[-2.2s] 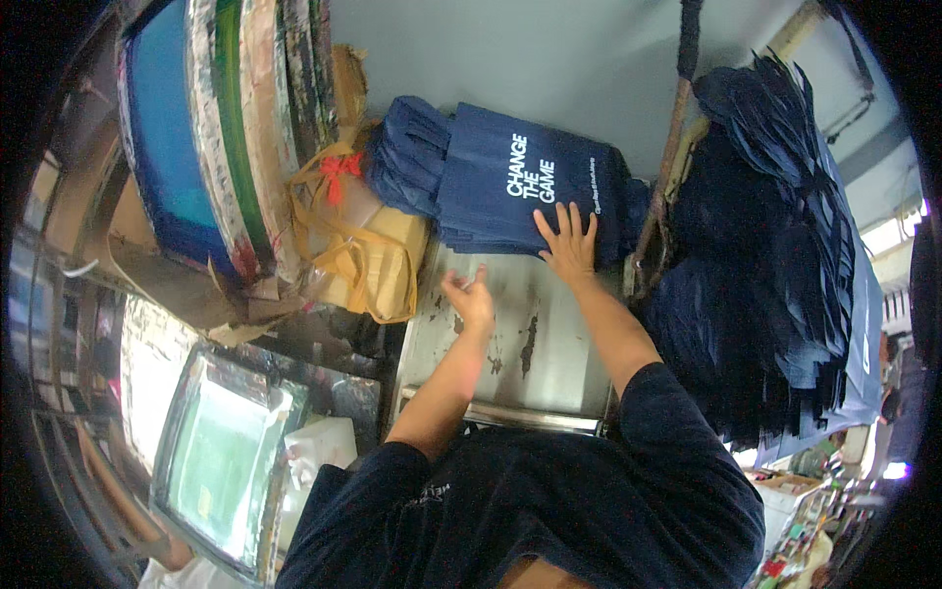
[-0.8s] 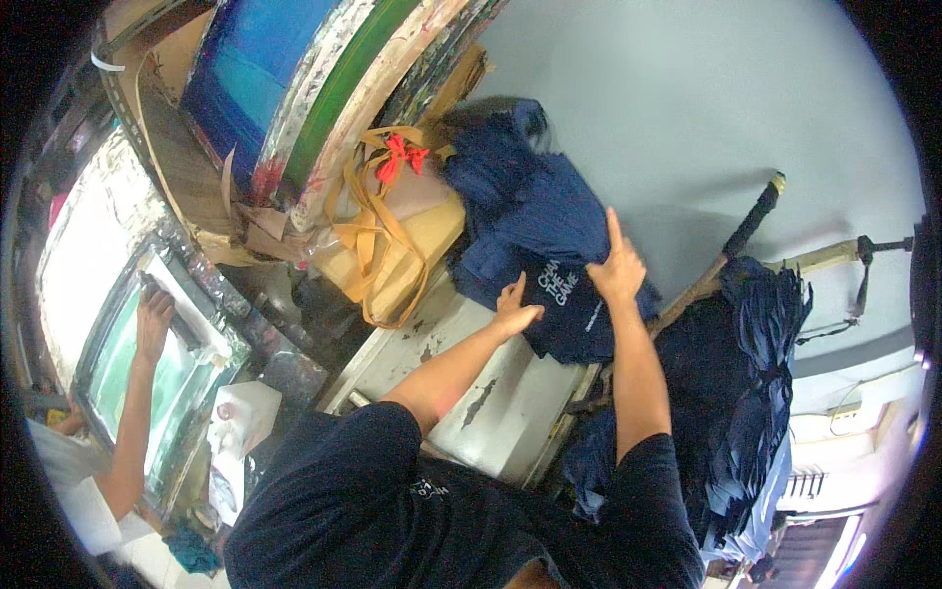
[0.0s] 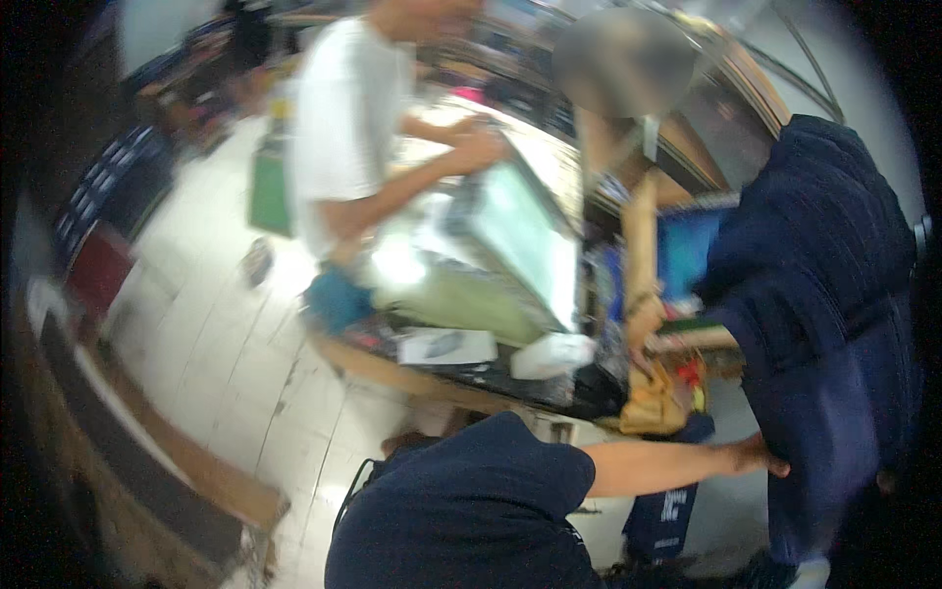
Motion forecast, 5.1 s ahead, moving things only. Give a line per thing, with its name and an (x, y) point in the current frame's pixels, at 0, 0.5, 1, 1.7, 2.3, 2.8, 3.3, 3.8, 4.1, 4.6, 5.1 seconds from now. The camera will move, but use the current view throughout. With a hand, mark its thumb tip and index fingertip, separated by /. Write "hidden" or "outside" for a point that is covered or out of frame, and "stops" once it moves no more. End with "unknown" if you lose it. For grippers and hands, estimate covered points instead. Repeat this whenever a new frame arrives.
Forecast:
stack of navy tote bags: (817, 324) (322, 178) (121, 331) (178, 231) (151, 145) (133, 58) (141, 49) (143, 51) (143, 61) stops
left hand: (782, 471)/(790, 418) (415, 366)/(481, 260) (154, 348)/(179, 318) (136, 328)/(136, 342) (117, 221)/(118, 229) (156, 106)/(167, 110) (165, 82)/(169, 82) (162, 75)/(162, 78) (156, 83)/(157, 89) (161, 82)/(159, 95) (161, 77)/(165, 92)

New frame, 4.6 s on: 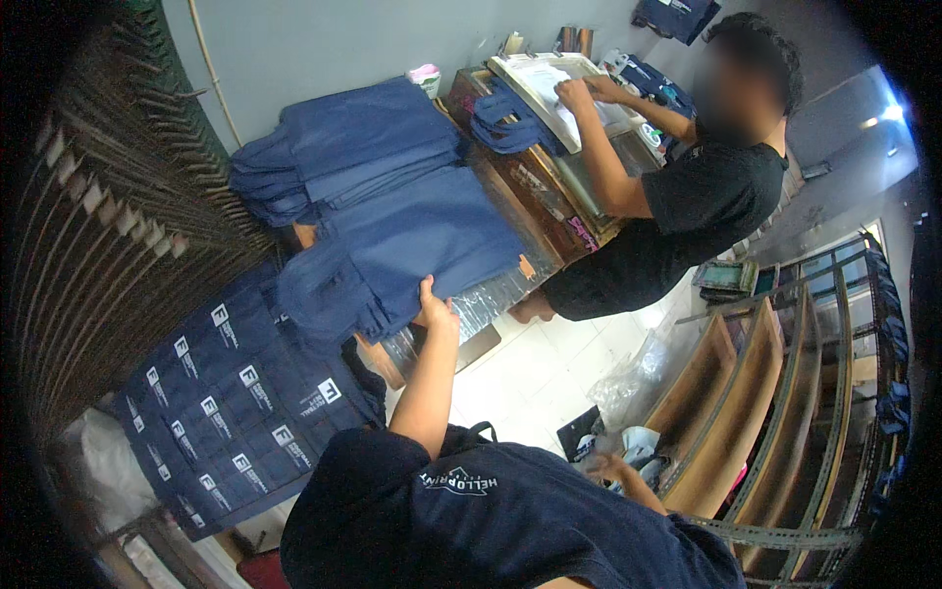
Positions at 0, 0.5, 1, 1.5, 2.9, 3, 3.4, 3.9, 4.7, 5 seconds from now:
navy printed tote bag: hidden hidden (573, 117) (573, 117) (383, 199) (380, 187) (325, 394) (232, 487) (155, 484) (170, 481)
left hand: (430, 274)/(414, 290) (435, 267)/(433, 295) (413, 411)/(415, 410) (360, 524)/(349, 528) outside (388, 585)/(377, 588) (335, 545)/(324, 534) (219, 532)/(223, 487) (111, 470)/(115, 457) (143, 484)/(149, 481)
right hand: (594, 458)/(592, 455) (587, 430)/(596, 411) (586, 419)/(592, 404) (514, 395)/(510, 377) (389, 218)/(395, 219) (385, 204)/(398, 189) (283, 401)/(242, 373) (211, 508)/(172, 493) (274, 475)/(273, 466) (258, 433)/(266, 429)

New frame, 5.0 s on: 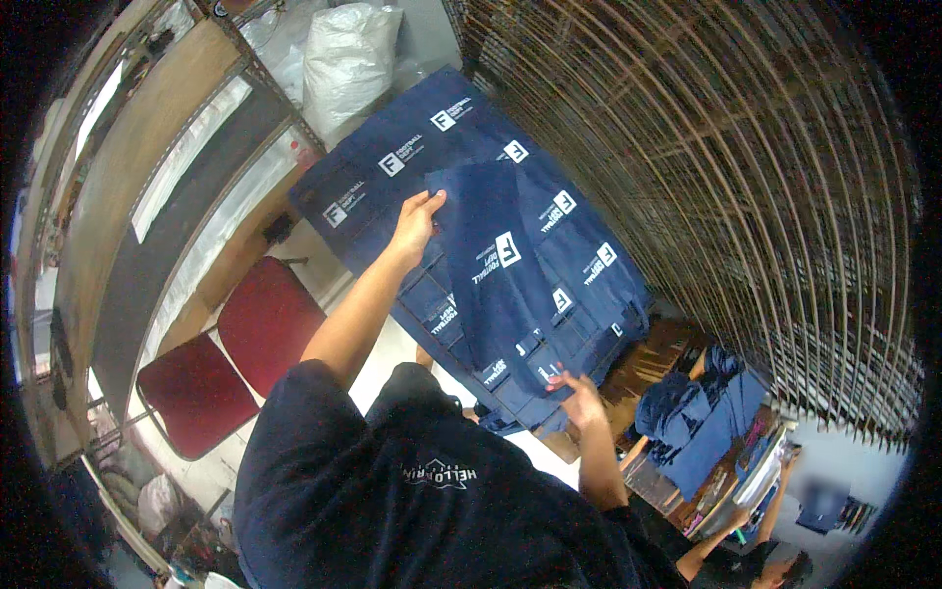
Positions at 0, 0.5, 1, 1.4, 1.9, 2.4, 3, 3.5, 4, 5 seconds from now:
navy printed tote bag: (496, 272) (463, 210) stops
navy printed tote bag: (753, 484) (753, 484) (753, 484) (753, 484) (753, 484) (753, 484) (714, 422) (688, 527) (599, 571) (650, 511)
left hand: (445, 191)/(445, 197) (401, 203)/(397, 204) (397, 210)/(382, 204) (393, 211)/(378, 204) (385, 210)/(365, 205) (435, 321)/(426, 303) (458, 386)/(446, 365) (673, 436)/(647, 417) (672, 436)/(649, 403) (556, 426)/(531, 439)
right hand: (564, 372)/(558, 369) (558, 274)/(566, 272) (541, 273)/(550, 274) (538, 278)/(545, 278) (532, 286)/(548, 280) (590, 429)/(592, 427) (693, 440)/(700, 438) (684, 579)/(693, 577) outside (655, 557)/(658, 552)

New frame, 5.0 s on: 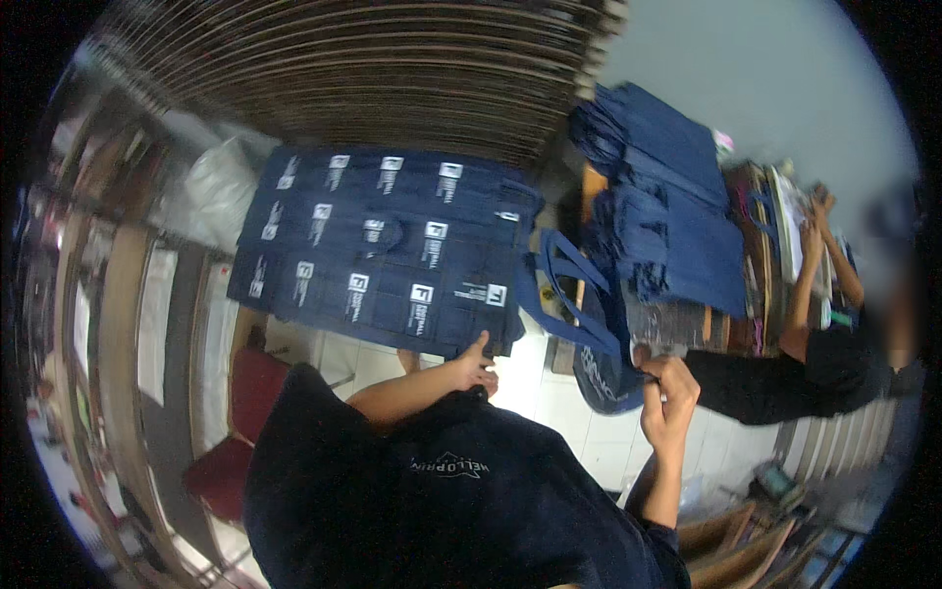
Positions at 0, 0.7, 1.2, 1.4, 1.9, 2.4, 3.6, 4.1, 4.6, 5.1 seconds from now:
navy printed tote bag: (596, 331) (570, 244) (427, 284) (413, 277) (386, 236) stops
navy printed tote bag: (783, 222) (783, 222) (783, 222) (783, 222) (783, 222) (783, 222) (683, 227) (679, 257) (649, 301) (448, 258)
left hand: (488, 328)/(496, 361) (424, 166)/(459, 149) (352, 255)/(358, 250) (346, 271)/(346, 263) (337, 268)/(329, 266) (340, 273)/(333, 270) (334, 362)/(317, 349) (457, 293)/(475, 311) (554, 258)/(570, 256) (384, 257)/(390, 252)
right hand: (651, 386)/(648, 375) (749, 290)/(720, 239) (567, 329)/(562, 311) (546, 283)/(539, 273) (476, 232)/(478, 224) (471, 236)/(474, 229) (663, 278)/(656, 289) (723, 254)/(735, 237) (760, 350)/(734, 319) (582, 334)/(580, 317)

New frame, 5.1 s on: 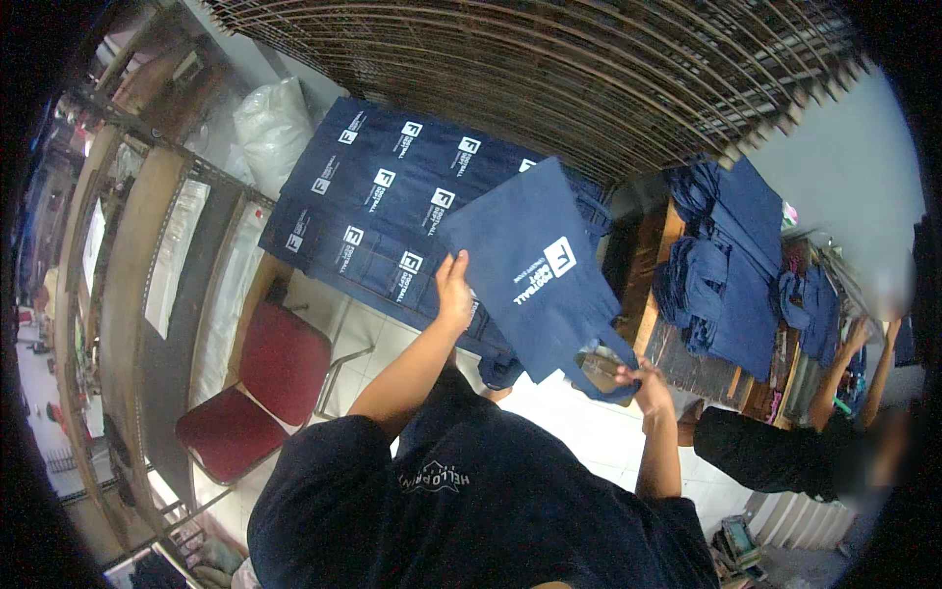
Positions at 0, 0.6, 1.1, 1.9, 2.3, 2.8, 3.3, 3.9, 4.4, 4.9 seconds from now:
navy printed tote bag: (533, 272) (508, 249) stops
navy printed tote bag: (817, 312) (817, 312) (817, 312) (817, 312) (817, 312) (817, 312) (817, 312) (817, 312) (817, 312) (761, 230)
red chair with metal legs: (258, 390) (258, 390) (258, 390) (258, 390) (269, 395) (284, 390) (366, 431) (407, 407) (445, 383) (445, 383)
left hand: (464, 254)/(469, 248) (457, 274)/(451, 277) (452, 276)/(444, 273) (336, 354)/(317, 354) (275, 361)/(250, 340) (287, 365)/(268, 347) (340, 413)/(319, 395) (338, 394)/(323, 379) (372, 352)/(361, 337) (377, 360)/(365, 351)
right hand: (630, 371)/(631, 354) (617, 269)/(614, 263) (608, 282)/(610, 274) (544, 344)/(548, 329) (549, 385)/(554, 372) (499, 392)/(511, 390) (447, 441)/(456, 423) (464, 421)/(471, 411) (464, 397)/(464, 385) (761, 300)/(771, 316)

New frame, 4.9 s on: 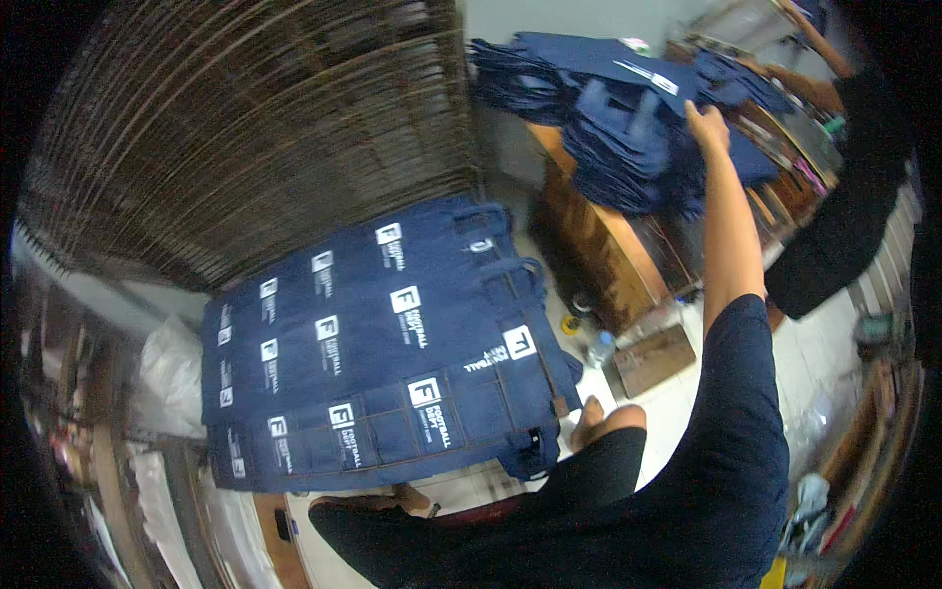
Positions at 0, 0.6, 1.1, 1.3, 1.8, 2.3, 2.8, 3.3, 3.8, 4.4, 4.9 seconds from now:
navy printed tote bag: (626, 71) (665, 94) (275, 274) (232, 344) (200, 407) (193, 445) (238, 455) (235, 455) stops
left hand: (406, 536)/(389, 534) (328, 547)/(317, 544) (403, 523)/(371, 447) (236, 412)/(245, 382) (163, 439)/(134, 411) (146, 466)/(129, 464) (246, 487)/(235, 486) (243, 485)/(227, 484) (242, 482)/(226, 479) (238, 496)/(227, 497) (340, 513)/(320, 503)
right hand: (691, 106)/(714, 114) (717, 47)/(710, 27) (303, 350)/(297, 270) (281, 416)/(277, 360) (390, 456)/(354, 475) (262, 452)/(263, 416) (288, 461)/(292, 429) (287, 465)/(287, 432) (352, 459)/(351, 430) (401, 438)/(402, 409) (611, 323)/(631, 297)

